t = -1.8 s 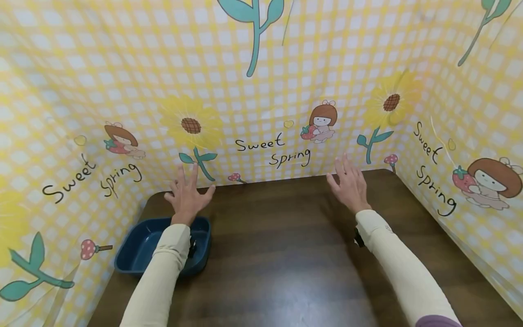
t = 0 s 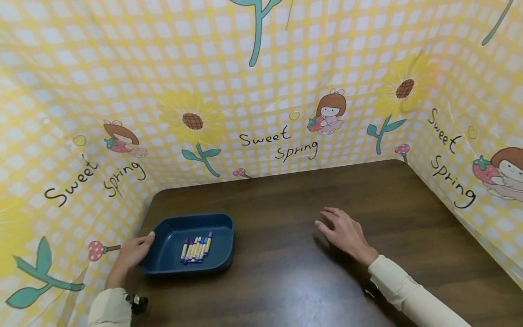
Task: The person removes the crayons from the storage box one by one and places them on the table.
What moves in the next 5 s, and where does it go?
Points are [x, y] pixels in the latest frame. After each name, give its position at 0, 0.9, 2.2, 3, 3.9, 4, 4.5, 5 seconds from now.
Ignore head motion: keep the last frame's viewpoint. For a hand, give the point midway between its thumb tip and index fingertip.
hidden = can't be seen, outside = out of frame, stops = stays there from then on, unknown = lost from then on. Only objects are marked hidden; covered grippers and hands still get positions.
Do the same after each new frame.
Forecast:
purple crayon with yellow wrapper: [208, 243] [208, 243] [208, 243] [208, 243] [261, 239] stops
right hand: [309, 217] [305, 218] [264, 216] [256, 232] [256, 238] stops

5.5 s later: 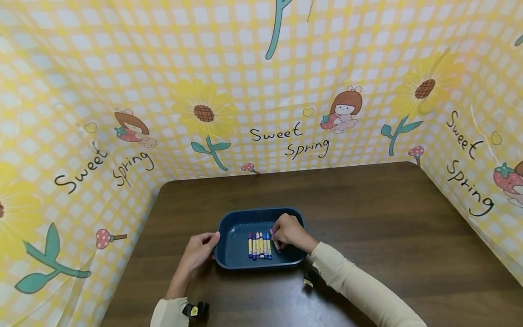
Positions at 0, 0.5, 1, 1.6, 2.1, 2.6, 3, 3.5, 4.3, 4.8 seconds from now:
purple crayon with yellow wrapper: [275, 242] [273, 238] [282, 232] [308, 226] [314, 226] [335, 228] [352, 229] [371, 234] [385, 242] [383, 247]
right hand: [263, 235] [261, 232] [270, 224] [296, 217] [304, 217] [326, 220] [343, 221] [362, 226] [373, 235] [371, 241]

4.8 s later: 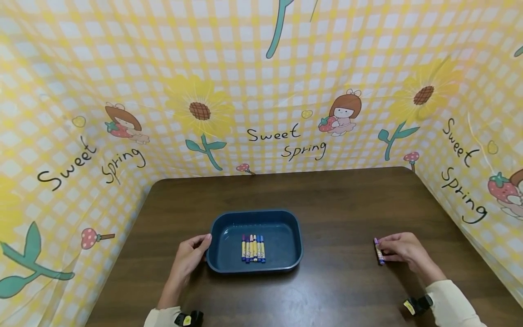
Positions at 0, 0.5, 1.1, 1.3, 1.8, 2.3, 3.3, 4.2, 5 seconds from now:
right hand: [366, 245] [366, 246] [367, 245] [369, 242] [362, 232] [341, 226] [305, 215] [274, 220] [254, 235]

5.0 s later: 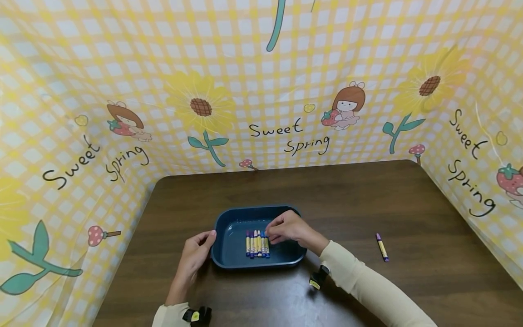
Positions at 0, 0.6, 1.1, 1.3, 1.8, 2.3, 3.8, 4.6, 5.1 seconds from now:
light blue crayon with yellow wrapper: [266, 244] [267, 245] [270, 246] [271, 245] [271, 245] [271, 247] [267, 241] [273, 235] [279, 232]
right hand: [257, 231] [255, 235] [259, 237] [259, 239] [263, 238] [263, 239] [262, 241] [261, 229] [267, 224]

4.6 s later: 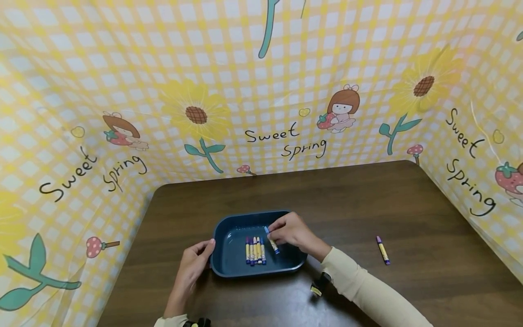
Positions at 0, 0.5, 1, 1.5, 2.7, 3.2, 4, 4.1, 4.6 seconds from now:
light blue crayon with yellow wrapper: [272, 241] [278, 237] [287, 232] [298, 225] [331, 229] [345, 231] [366, 236] [369, 236] [380, 239]
right hand: [259, 234] [265, 229] [275, 224] [287, 217] [320, 220] [332, 223] [353, 227] [355, 228] [367, 230]

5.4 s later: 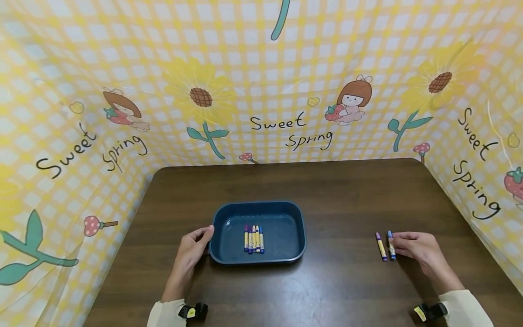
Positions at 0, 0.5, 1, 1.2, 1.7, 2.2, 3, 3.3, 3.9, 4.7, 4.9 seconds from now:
right hand: [377, 239] [377, 239] [375, 239] [375, 239] [375, 239] [375, 239] [381, 229] [372, 220] [345, 206] [310, 198] [300, 200]

